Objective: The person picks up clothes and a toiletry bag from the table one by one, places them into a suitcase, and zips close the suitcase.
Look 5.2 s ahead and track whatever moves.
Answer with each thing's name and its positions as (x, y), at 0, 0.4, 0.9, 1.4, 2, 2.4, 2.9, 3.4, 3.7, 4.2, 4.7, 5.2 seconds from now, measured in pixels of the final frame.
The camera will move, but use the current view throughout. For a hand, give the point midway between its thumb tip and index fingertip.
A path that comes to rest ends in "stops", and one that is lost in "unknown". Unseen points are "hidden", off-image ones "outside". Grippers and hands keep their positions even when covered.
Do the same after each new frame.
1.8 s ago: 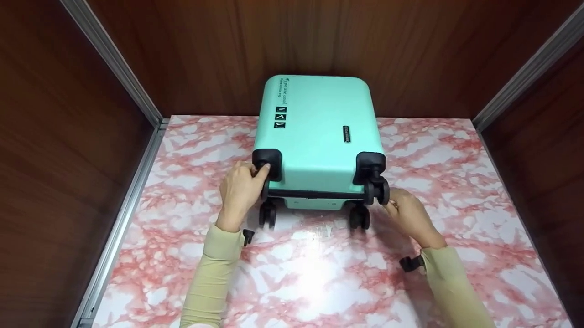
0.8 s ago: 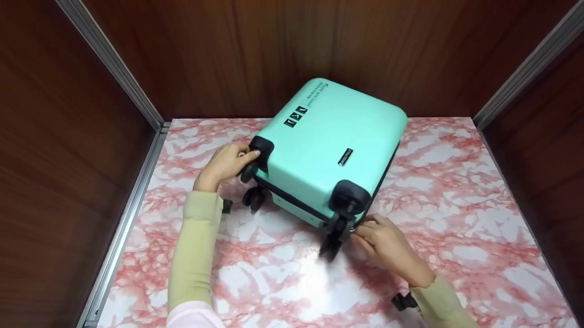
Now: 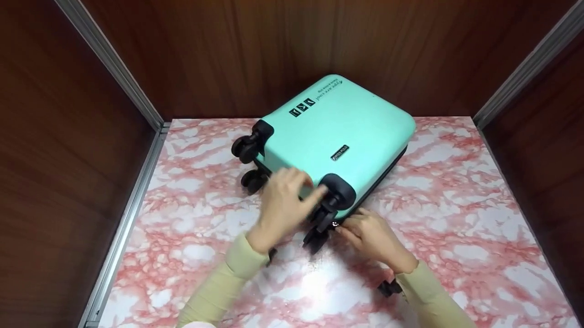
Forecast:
mint green hard-shell suitcase: (334, 146) (335, 146) (334, 144) (341, 145) (352, 136) stops
left hand: (323, 183) (339, 203) (332, 199) (304, 198) (296, 163) (296, 159) (304, 159) stops
right hand: (345, 228) (348, 225) (342, 228) (315, 227) (299, 198) (299, 193) (297, 192) (303, 195) (319, 198) (326, 197) (335, 197) (343, 198)

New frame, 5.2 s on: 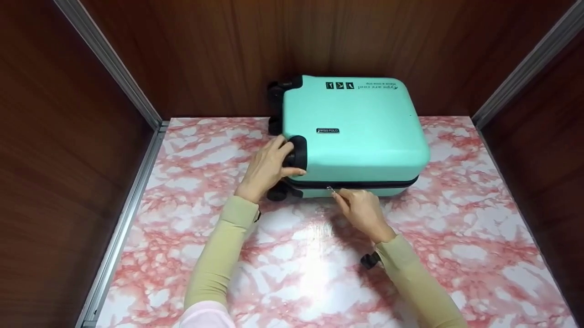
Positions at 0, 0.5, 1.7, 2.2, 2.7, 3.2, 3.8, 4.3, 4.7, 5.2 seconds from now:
right hand: (342, 197) (349, 197) (370, 198) (369, 197) (366, 194) unknown

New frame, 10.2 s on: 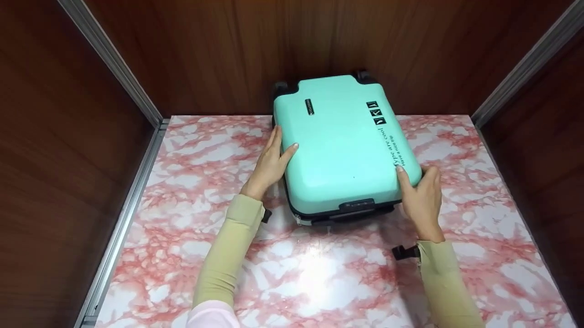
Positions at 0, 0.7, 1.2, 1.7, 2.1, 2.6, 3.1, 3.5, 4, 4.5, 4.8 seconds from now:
left hand: (292, 131) (288, 117) (281, 138) (280, 179) (287, 200) (284, 200) (286, 203) (293, 204) (318, 210) (343, 214) (343, 215)
right hand: (414, 166) (401, 170) (395, 173) (397, 168) (397, 168) (397, 168) (394, 171) (392, 173) stops

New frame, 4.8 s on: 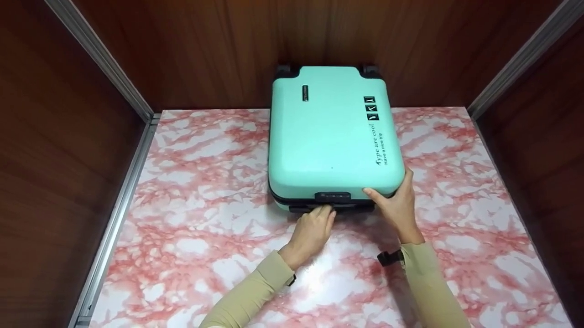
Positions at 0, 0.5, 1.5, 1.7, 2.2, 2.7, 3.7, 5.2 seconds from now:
left hand: (338, 212) (349, 212) (307, 189) (302, 179) (312, 172) stops
right hand: (386, 174) (387, 173) (353, 206) (346, 206) (349, 208) (366, 211) (393, 212) unknown

